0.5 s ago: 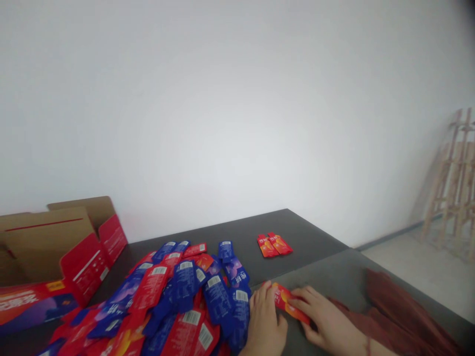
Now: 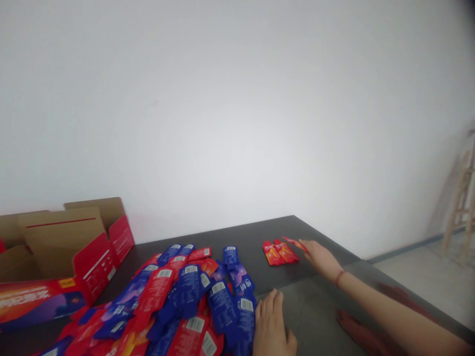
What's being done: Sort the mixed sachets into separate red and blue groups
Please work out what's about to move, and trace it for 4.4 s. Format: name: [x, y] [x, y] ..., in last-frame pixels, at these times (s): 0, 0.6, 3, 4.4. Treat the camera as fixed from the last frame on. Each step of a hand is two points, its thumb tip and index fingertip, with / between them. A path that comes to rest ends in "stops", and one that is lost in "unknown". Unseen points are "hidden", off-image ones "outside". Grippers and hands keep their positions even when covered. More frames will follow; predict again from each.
red sachet: hidden hidden [289, 330] [303, 348]
left hand: [286, 341]/[281, 296] [288, 349]/[284, 303] [278, 328]/[287, 312] outside/[279, 321]
right hand: [305, 254]/[296, 244] [270, 257]/[277, 245] [292, 314]/[281, 308] [308, 348]/[295, 309]

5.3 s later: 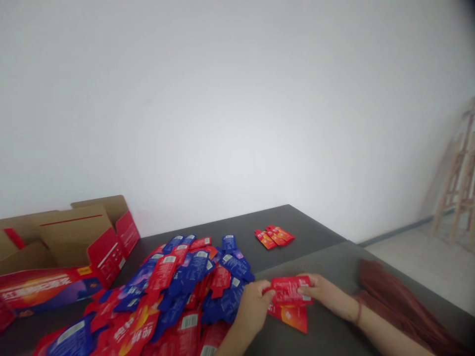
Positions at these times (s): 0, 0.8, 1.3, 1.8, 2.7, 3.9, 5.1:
red sachet: [290, 291] [288, 287] [283, 229] [279, 232] [285, 233] stops
red sachet: [292, 316] [291, 311] [294, 310] [295, 309] [300, 315] [295, 315] [281, 291]
left hand: [271, 294]/[276, 301] [290, 331]/[284, 298] [286, 317]/[285, 300] [286, 312]/[288, 303] [279, 309]/[280, 317] [278, 313]/[282, 331] [290, 327]/[275, 293]
right hand: [295, 288]/[291, 292] [305, 297]/[289, 287] [287, 229]/[280, 223] [271, 241]/[275, 231] [296, 305]/[297, 309] [297, 310]/[286, 306] [294, 308]/[283, 280]

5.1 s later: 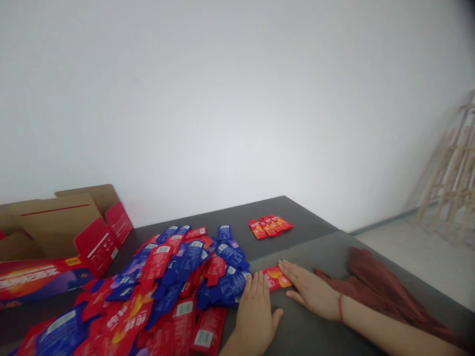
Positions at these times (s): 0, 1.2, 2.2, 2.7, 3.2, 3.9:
red sachet: [275, 279] [275, 223] [283, 224] stops
red sachet: [209, 329] [209, 329] [201, 324] [241, 277] [272, 274] [271, 289]
left hand: [282, 311]/[269, 280] [275, 304]/[265, 274] [289, 296]/[290, 289] unknown
right hand: [287, 293]/[277, 268] [270, 232]/[273, 222] [195, 342]/[200, 331] [242, 261]/[236, 267] [274, 272]/[274, 273] [281, 291]/[269, 283]

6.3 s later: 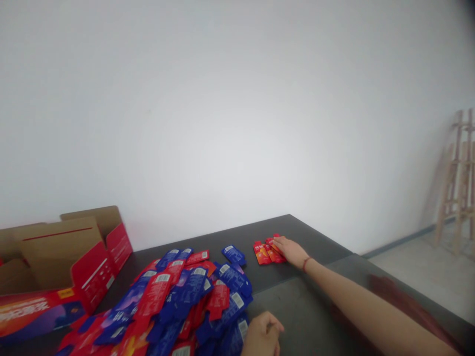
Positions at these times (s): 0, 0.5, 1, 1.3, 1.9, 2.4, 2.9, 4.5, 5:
left hand: [283, 324]/[284, 330] [280, 337]/[286, 340] [266, 266]/[259, 248] [277, 268]/[268, 251] [280, 265]/[272, 248] [276, 261]/[272, 249] [282, 261]/[280, 246] unknown
right hand: [280, 250]/[270, 244] [266, 259]/[266, 243] [283, 241]/[287, 235] [279, 246]/[282, 239] [280, 246]/[280, 241] [279, 247]/[277, 242] [286, 247]/[279, 242] [239, 274]/[232, 270] outside

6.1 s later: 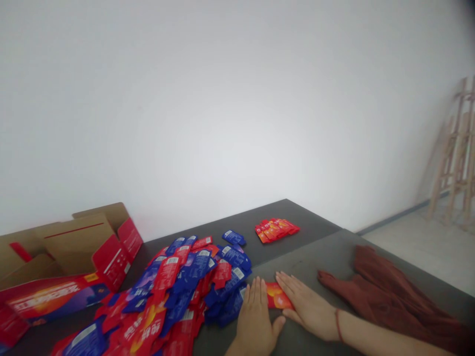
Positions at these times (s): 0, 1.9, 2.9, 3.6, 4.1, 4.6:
red sachet: [276, 296] [288, 238] [272, 229] hidden hidden hidden
red sachet: [222, 273] [222, 273] [222, 273] [219, 284] [258, 265] [293, 304]
left hand: [283, 320]/[266, 284] [272, 288]/[273, 291] [272, 296]/[278, 297] [280, 306]/[289, 297] [279, 316]/[292, 319] [267, 296]/[276, 269]
right hand: [283, 314]/[273, 282] [294, 234]/[290, 239] [262, 239]/[258, 230] [220, 293]/[214, 286] [259, 245]/[259, 254] [264, 285]/[262, 284]

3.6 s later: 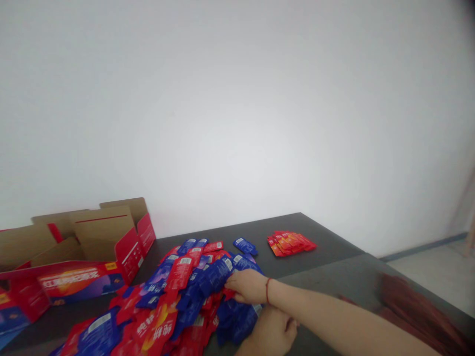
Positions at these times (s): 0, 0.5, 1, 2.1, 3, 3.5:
red sachet: [231, 292] [274, 278] [313, 329] [309, 311] [288, 238] [291, 241]
left hand: [295, 328]/[305, 320] [295, 340]/[309, 346] [283, 314]/[294, 286] [294, 306]/[295, 315] [290, 311]/[291, 314] [286, 317]/[293, 318]
right hand: [231, 302]/[225, 294] [276, 257]/[274, 267] [278, 301]/[276, 300] [314, 308]/[303, 309] [284, 241]/[282, 235] [279, 250]/[279, 237]

